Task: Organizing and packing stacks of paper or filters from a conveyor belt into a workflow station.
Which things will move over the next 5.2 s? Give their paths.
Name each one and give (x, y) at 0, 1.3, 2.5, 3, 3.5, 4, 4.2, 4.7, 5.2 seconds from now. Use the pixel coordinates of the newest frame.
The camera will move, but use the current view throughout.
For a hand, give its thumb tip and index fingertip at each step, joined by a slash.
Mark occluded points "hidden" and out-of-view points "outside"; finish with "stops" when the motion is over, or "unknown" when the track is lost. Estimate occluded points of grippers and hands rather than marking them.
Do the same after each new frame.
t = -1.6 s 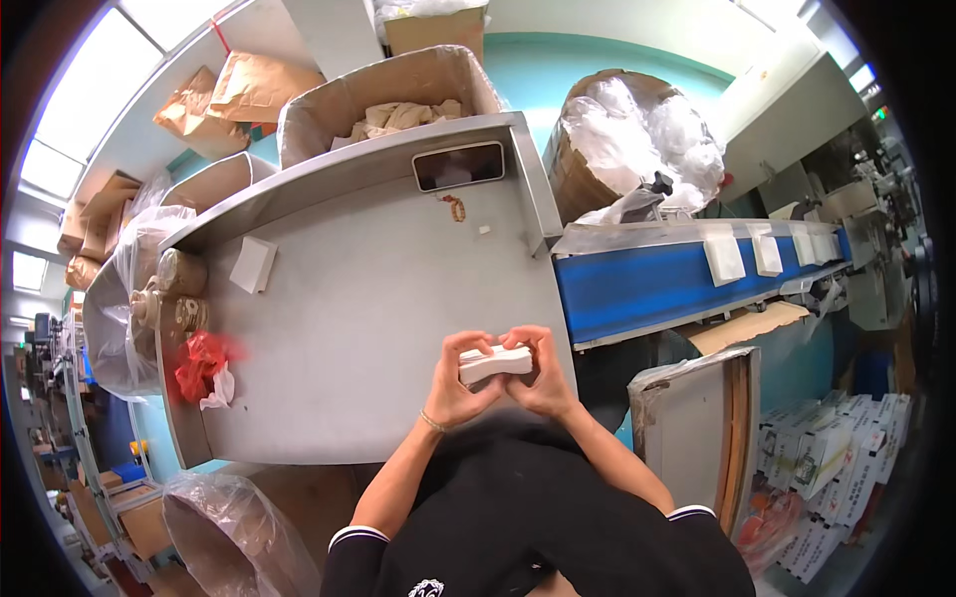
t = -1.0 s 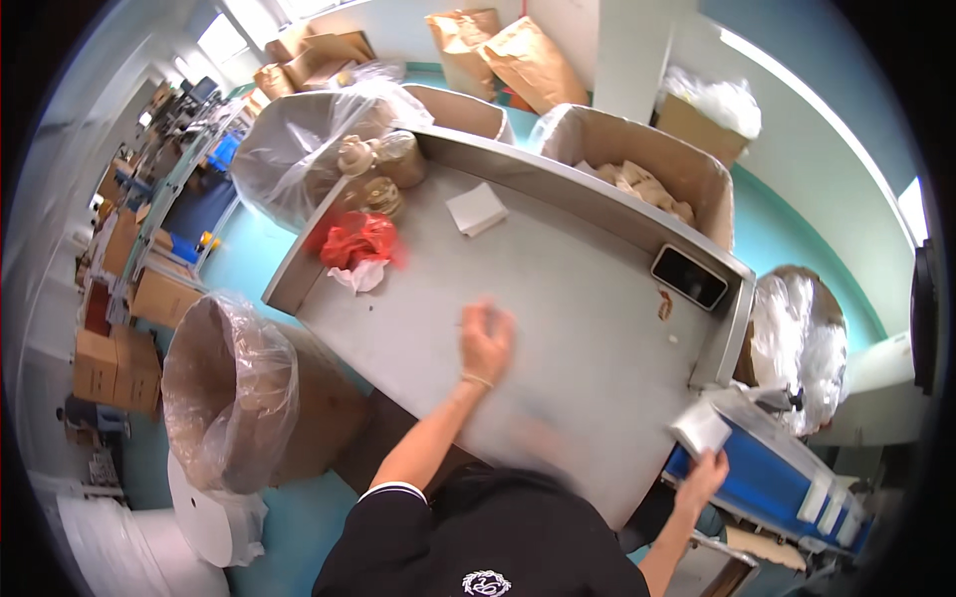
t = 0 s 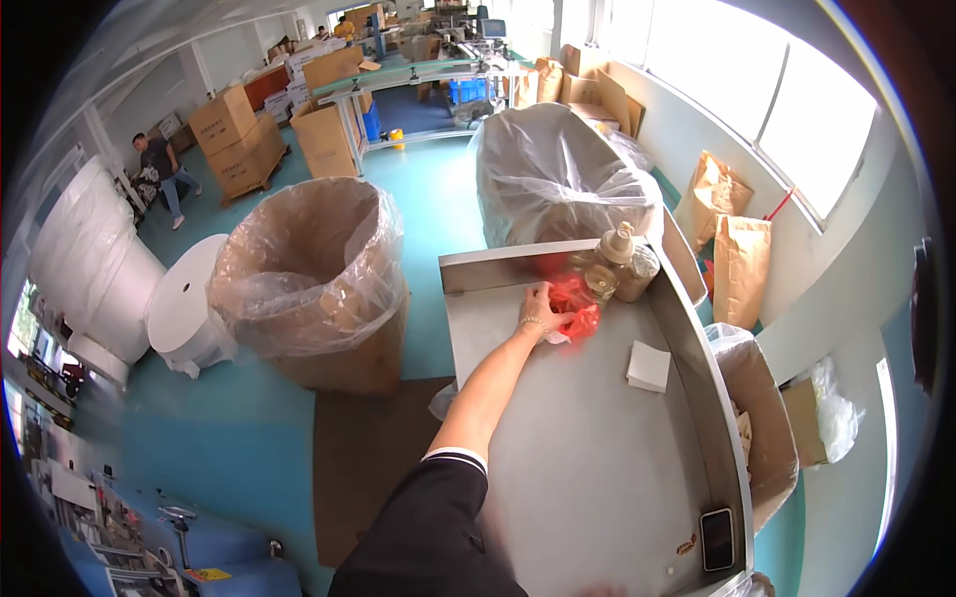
red plastic bag with food: (572, 307) (628, 536) outside outside outside outside outside outside outside
crumpled white tissue: (557, 336) (580, 558) outside outside outside outside outside outside outside
left hand: (571, 317)/(546, 282) (601, 549)/(618, 526) outside outside outside outside outside outside outside
right hand: outside (611, 550)/(616, 544) outside outside unknown

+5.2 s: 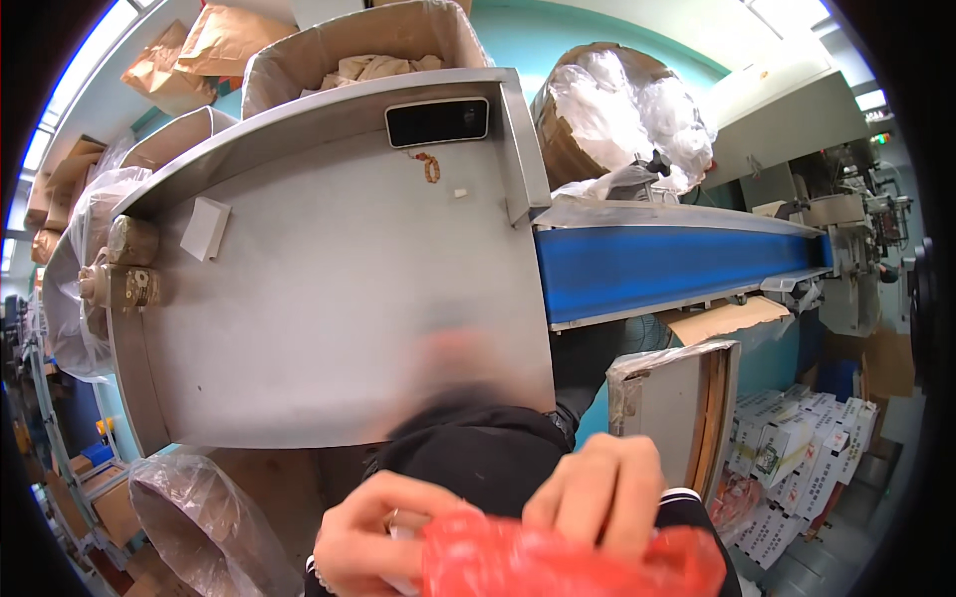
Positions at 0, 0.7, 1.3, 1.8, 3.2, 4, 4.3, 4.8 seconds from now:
red plastic bag with food: (545, 563) (499, 565) (502, 385) (485, 376) (371, 302) (311, 305) (249, 337) (150, 415)
crumpled white tissue: (424, 530) (409, 572) (430, 501) (429, 488) (385, 382) (335, 368) (229, 361) (189, 414)
left hand: (469, 538)/(452, 525) outside (469, 472)/(432, 379) (458, 442)/(418, 364) (371, 342)/(370, 341) (302, 347)/(302, 346) (207, 360)/(210, 354) (193, 415)/(199, 404)
right hand: (643, 570)/(605, 569) outside (544, 405)/(529, 339) (560, 377)/(517, 341) (414, 313)/(418, 282) (376, 319)/(367, 286) (403, 318)/(397, 297) (391, 318)/(389, 303)

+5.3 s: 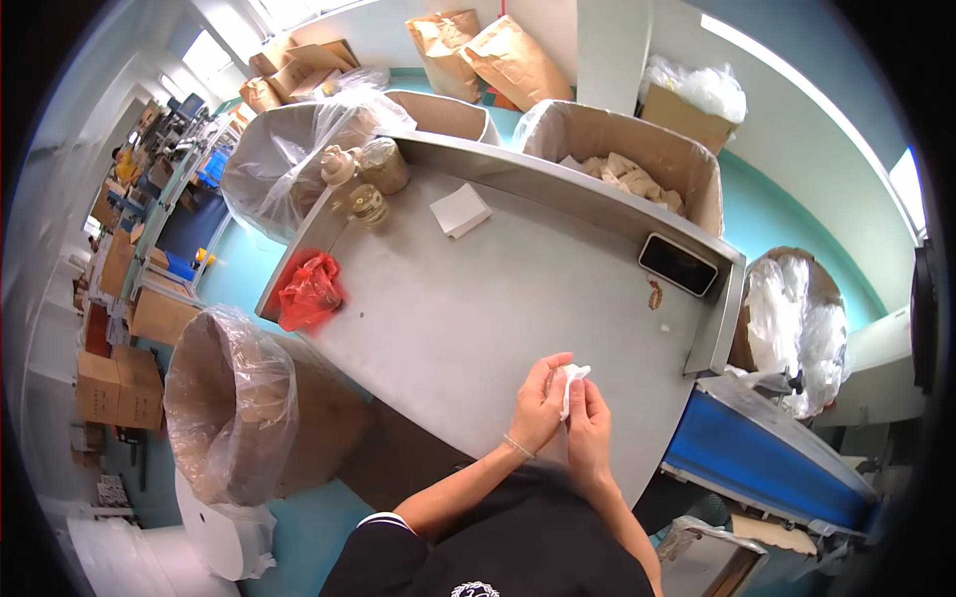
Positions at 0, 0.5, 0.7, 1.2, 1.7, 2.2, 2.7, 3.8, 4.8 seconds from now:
crumpled white tissue: (572, 384) (550, 410) (523, 401) (539, 410) (609, 407) (603, 420) hidden hidden hidden
left hand: (557, 368)/(564, 354) (563, 374)/(576, 369) (552, 364)/(571, 363) (552, 387)/(575, 390) (559, 393)/(593, 390) (588, 412)/(588, 385) (434, 323)/(430, 322) (622, 414)/(632, 376) outside
right hand: (571, 386)/(566, 375) (575, 396)/(577, 386) (557, 400)/(557, 379) (566, 405)/(569, 406) (599, 404)/(600, 392) (599, 416)/(597, 406) (580, 467)/(582, 458) (584, 451)/(623, 436) outside

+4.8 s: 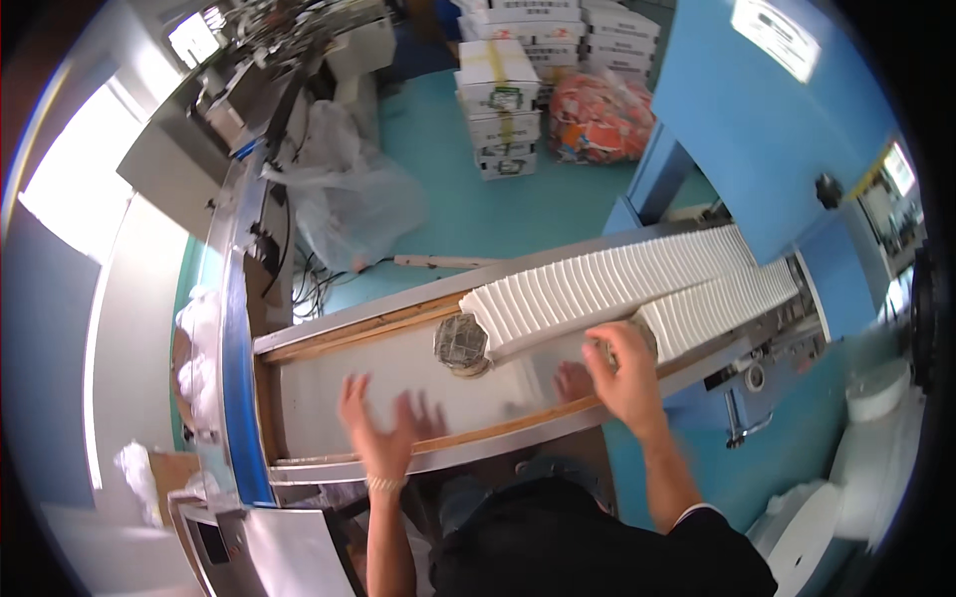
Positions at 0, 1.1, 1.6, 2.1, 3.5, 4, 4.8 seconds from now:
long row of folded white napkins: (605, 284) (581, 289) (560, 295) (561, 288) (284, 567) outside (311, 593)
left hand: (392, 405)/(362, 380) (445, 359)/(431, 324) (420, 312)/(441, 316) (418, 307)/(434, 306) outside outside outside
right hand: (581, 352)/(585, 336) (434, 293)/(432, 293) (598, 272)/(606, 277) (682, 234)/(676, 227) (298, 521)/(292, 463) (273, 526)/(282, 523) (271, 509)/(277, 505)

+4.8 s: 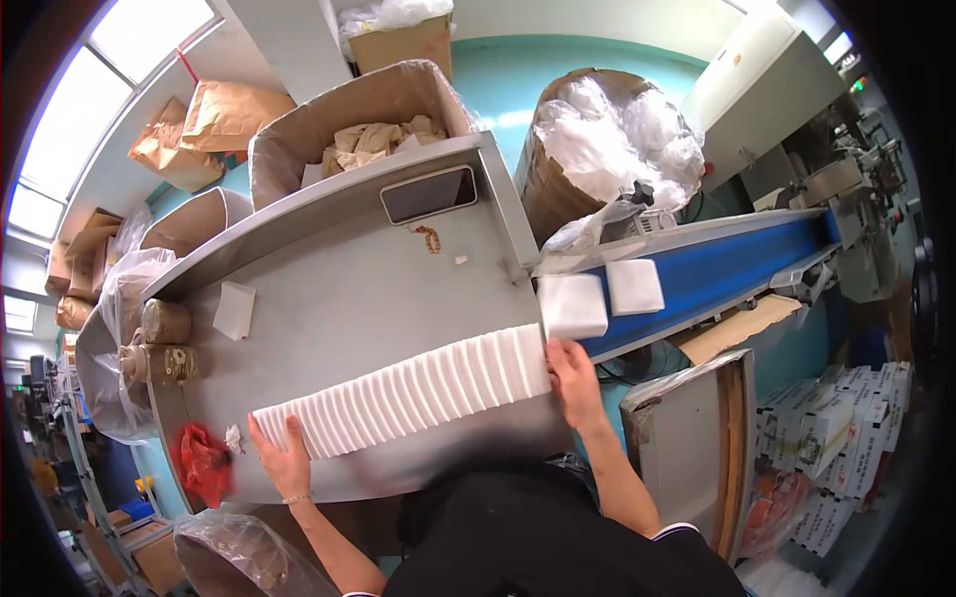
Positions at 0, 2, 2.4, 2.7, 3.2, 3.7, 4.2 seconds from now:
long row of folded white napkins: (406, 397) (382, 400) (381, 399) (391, 399) stops
small white napkin stack: hidden (539, 306) hidden hidden hidden hidden (812, 239)
left hand: (290, 417)/(249, 414) (509, 354)/(499, 325) (509, 349)/(496, 329) (501, 350)/(489, 330) (504, 349)/(492, 330) (273, 408)/(263, 407) (243, 430)/(257, 425)
right hand: (547, 345)/(542, 338) (536, 315)/(539, 317) (534, 371)/(535, 364) (680, 351)/(644, 364) (598, 368)/(611, 346) (526, 346)/(525, 346) (547, 341)/(538, 341)

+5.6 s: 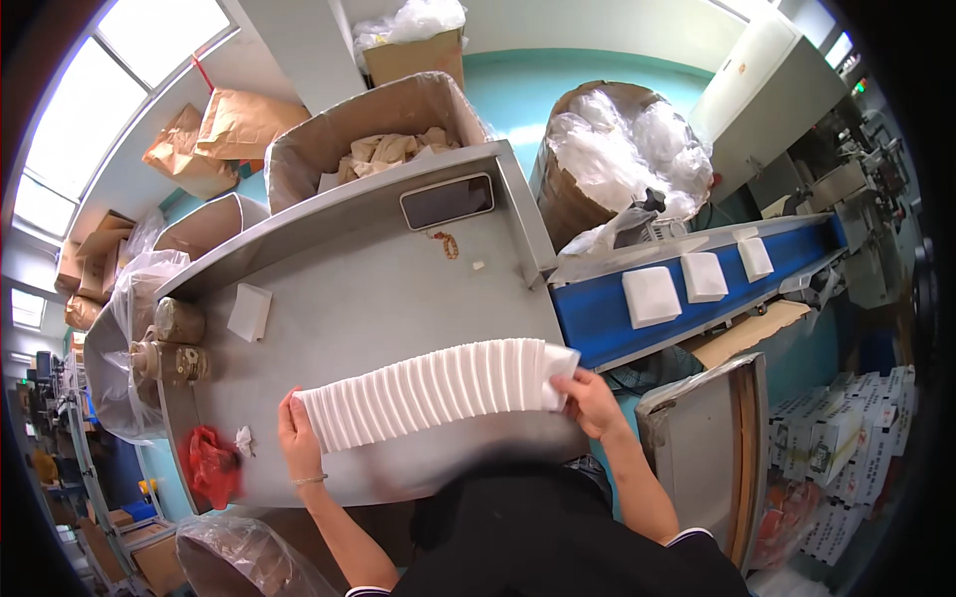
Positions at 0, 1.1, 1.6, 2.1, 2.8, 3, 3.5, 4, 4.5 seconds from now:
long row of folded white napkins: (426, 391) hidden (439, 386) (448, 385) (454, 384) stops
small white napkin stack: (559, 373) (788, 249) (788, 249) (788, 249) (788, 249) (788, 249) hidden hidden hidden
small white napkin stack: hidden (563, 352) (767, 253) stops
small white napkin stack: hidden hidden (558, 374) (724, 266) stops
small white napkin stack: hidden hidden hidden (569, 385) (800, 253) stops
small white napkin stack: hidden hidden hidden hidden (554, 361) (598, 302) stops
right hand: (555, 373)/(545, 370) (562, 363)/(554, 356) (552, 371)/(541, 369) (541, 374)/(527, 376) (550, 373)/(541, 374) (537, 355)/(534, 351) (551, 353)/(543, 349) (559, 350)/(549, 346) (564, 350)/(554, 348)

